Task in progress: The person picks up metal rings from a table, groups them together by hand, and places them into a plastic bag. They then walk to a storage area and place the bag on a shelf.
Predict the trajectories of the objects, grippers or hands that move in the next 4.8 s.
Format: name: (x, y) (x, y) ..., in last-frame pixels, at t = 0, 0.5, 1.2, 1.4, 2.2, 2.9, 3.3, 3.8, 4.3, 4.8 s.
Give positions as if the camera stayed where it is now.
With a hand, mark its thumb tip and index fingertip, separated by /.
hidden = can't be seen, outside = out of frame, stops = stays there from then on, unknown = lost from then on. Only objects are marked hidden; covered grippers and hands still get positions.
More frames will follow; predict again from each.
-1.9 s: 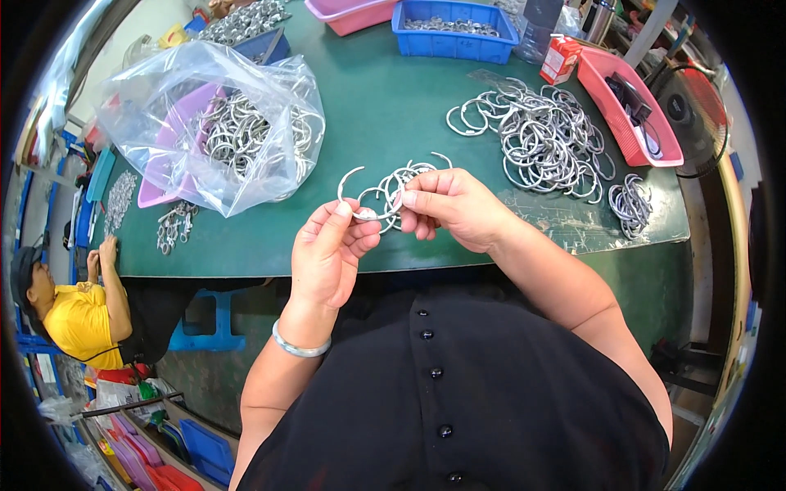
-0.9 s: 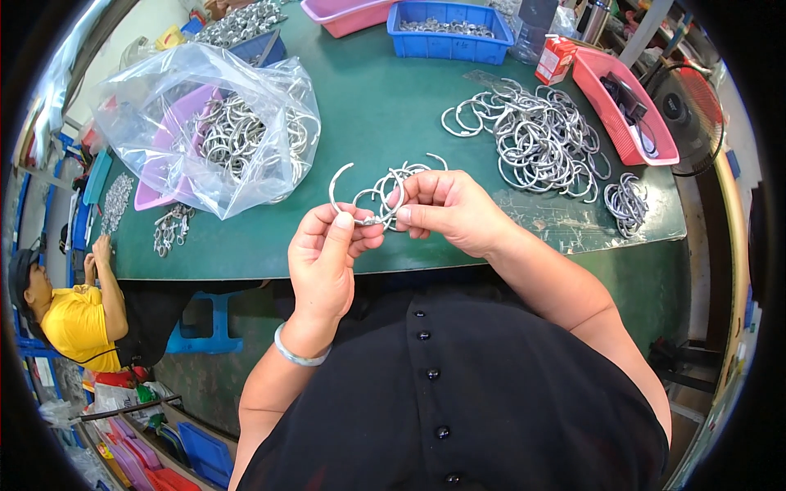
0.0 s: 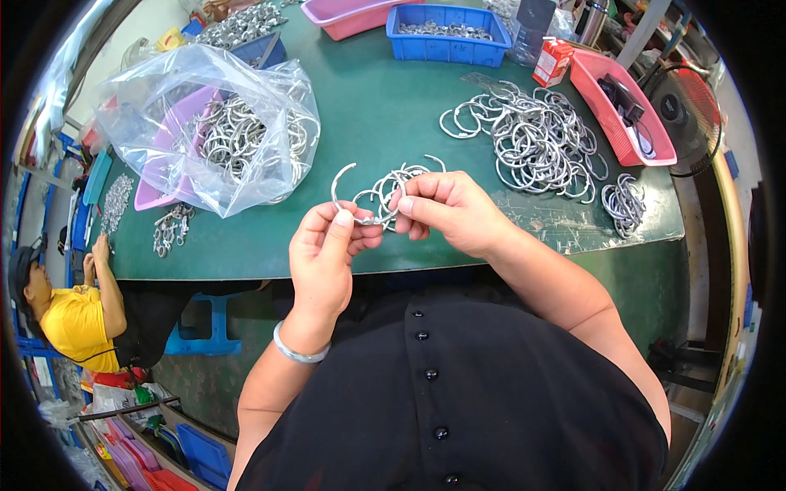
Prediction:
hinged silver metal ring: (367, 200) (377, 201) (376, 201) (372, 205) (374, 214) (405, 212) (383, 206) stops
left hand: (341, 212)/(352, 207) (349, 210)/(363, 210) (346, 208)/(361, 211) (350, 213)/(362, 210) (352, 222)/(360, 208) (376, 236)/(376, 223) (350, 208)/(365, 210) stops
right hand: (402, 202)/(394, 210) (404, 199)/(397, 215) (406, 198)/(402, 218) (406, 205)/(398, 211) (421, 217)/(416, 206) (431, 209)/(419, 196) (421, 211)/(410, 221) (421, 211)/(411, 223) (417, 209)/(415, 220) (414, 219)/(402, 210)

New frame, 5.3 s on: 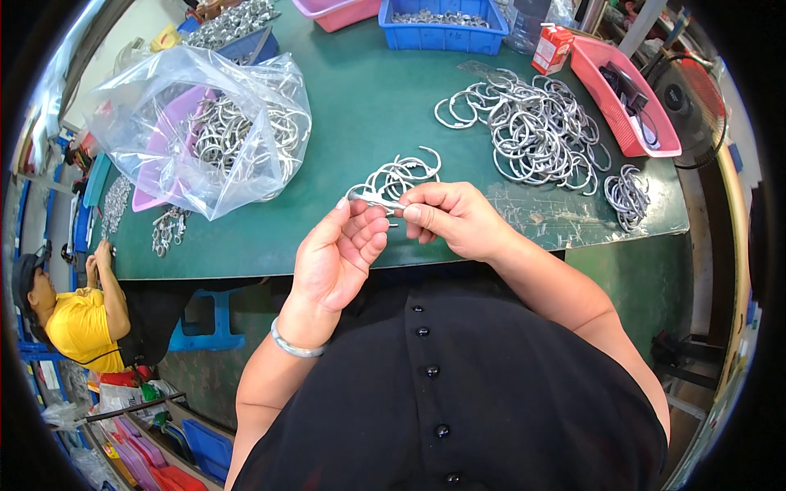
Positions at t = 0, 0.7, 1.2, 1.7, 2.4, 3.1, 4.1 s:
hinged silver metal ring: (377, 201) (301, 225) hidden hidden hidden hidden hidden
hinged silver metal ring: (418, 164) (418, 164) (408, 163) (398, 162) (404, 157) (367, 182) (372, 192)
left hand: (339, 204)/(360, 206) (271, 239)/(281, 226) (176, 151)/(170, 135) (308, 223)/(311, 210) (374, 227)/(375, 215) (339, 197)/(357, 200) (337, 199)/(358, 205)
right hand: (408, 212)/(397, 216) (422, 192)/(411, 168) (399, 179)/(378, 173) (406, 149)/(403, 143) (422, 160)/(422, 160) (398, 196)/(387, 192) (411, 179)/(400, 187)

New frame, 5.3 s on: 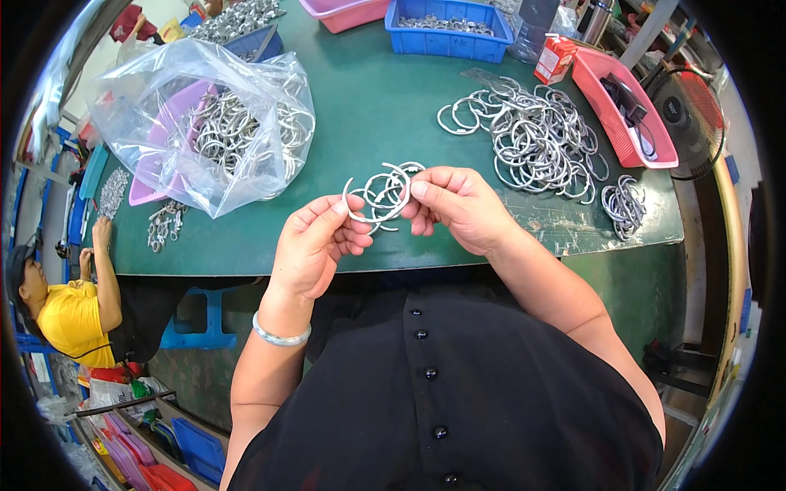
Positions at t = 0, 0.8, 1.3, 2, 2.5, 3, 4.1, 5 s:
hinged silver metal ring: (377, 196) (391, 206) (379, 211) (369, 212) (395, 211) (373, 214) hidden hidden
hinged silver metal ring: (364, 211) (364, 211) (364, 211) (364, 211) (364, 211) (364, 211) (358, 229) (367, 225)
left hand: (339, 201)/(359, 204) (349, 219)/(354, 201) (346, 217)/(349, 195) (359, 216)/(370, 201) (386, 240)/(383, 227) (365, 237)/(360, 224) (331, 220)/(343, 225) (321, 216)/(351, 214)
right hand: (416, 183)/(408, 198) (421, 204)/(410, 191) (419, 217)/(417, 201) (401, 228)/(399, 209) (407, 200)/(397, 208) (402, 211)/(391, 213) (391, 224)/(378, 218) (405, 213)/(388, 195)

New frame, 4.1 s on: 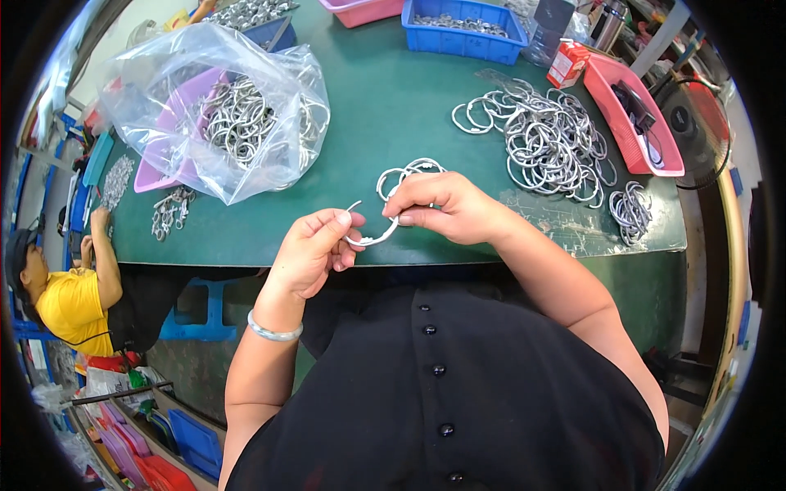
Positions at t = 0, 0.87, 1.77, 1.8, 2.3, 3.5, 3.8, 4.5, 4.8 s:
hinged silver metal ring: (370, 223) (381, 219) (380, 230) (380, 231) (378, 227) (402, 218) (393, 213) (389, 215) (284, 189)
left hand: (343, 213)/(354, 219) (335, 209)/(365, 207) (355, 222)/(380, 215) (356, 222)/(381, 216) (347, 219)/(367, 201) (371, 229)/(376, 217) (354, 211)/(368, 215) (358, 221)/(367, 221) (278, 226)/(277, 214)
right hand: (404, 219)/(391, 213) (420, 208)/(403, 190) (408, 232)/(392, 209) (407, 233)/(391, 210) (422, 234)/(412, 213) (437, 218)/(436, 209) (431, 217)/(426, 215) (421, 221)/(417, 223) (428, 194)/(422, 184)

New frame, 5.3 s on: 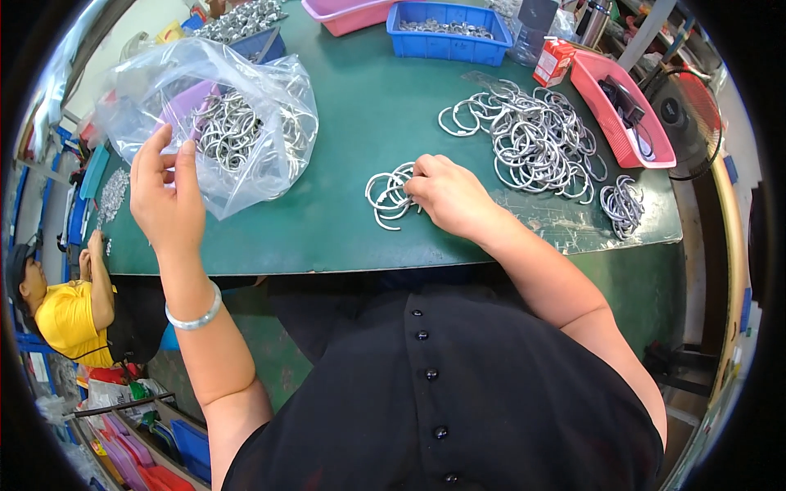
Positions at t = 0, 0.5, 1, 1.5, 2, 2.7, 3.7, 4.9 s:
hinged silver metal ring: (389, 190) (382, 197) (379, 210) (380, 213) (397, 219) (385, 226) (370, 233) (369, 214)
left hand: (187, 144)/(176, 131) (331, 221)/(338, 218) (348, 219)/(364, 217) (347, 221)/(363, 218) (372, 239)/(376, 223) (350, 235)/(354, 212) (356, 230)/(372, 214) (340, 225)/(350, 217)
right hand: (420, 197)/(416, 195) (410, 204)/(407, 200) (421, 210)/(413, 194) (420, 201)/(408, 190) (424, 203)/(413, 183) (431, 221)/(422, 189) (402, 256)/(391, 221) (420, 215)/(413, 193)

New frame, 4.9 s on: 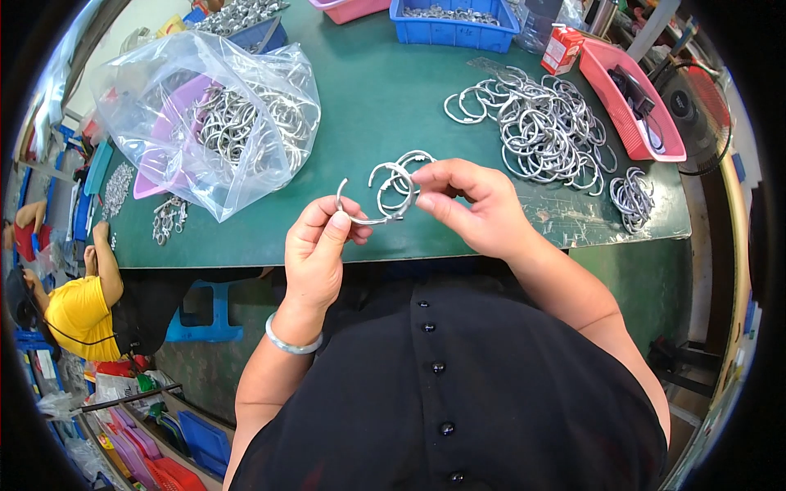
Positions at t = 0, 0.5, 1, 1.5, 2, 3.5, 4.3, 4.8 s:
hinged silver metal ring: (373, 203) (172, 129) hidden hidden hidden hidden hidden hidden
hinged silver metal ring: (389, 188) (389, 188) (389, 170) (379, 200) (378, 210) (369, 222) (389, 210) (390, 212)
left hand: (343, 214)/(354, 206) (168, 171)/(167, 153) (354, 216)/(358, 203) (343, 200)/(357, 213) (340, 200)/(349, 221) (339, 207)/(352, 190) (363, 214)/(378, 217) (362, 214)/(375, 219)
right hand: (426, 204)/(418, 181) (417, 202)/(410, 194) (411, 205)/(405, 195) (427, 173)/(416, 164) (414, 192)/(405, 186) (407, 250)/(406, 238) (415, 188)/(411, 195) (418, 182)/(413, 189)

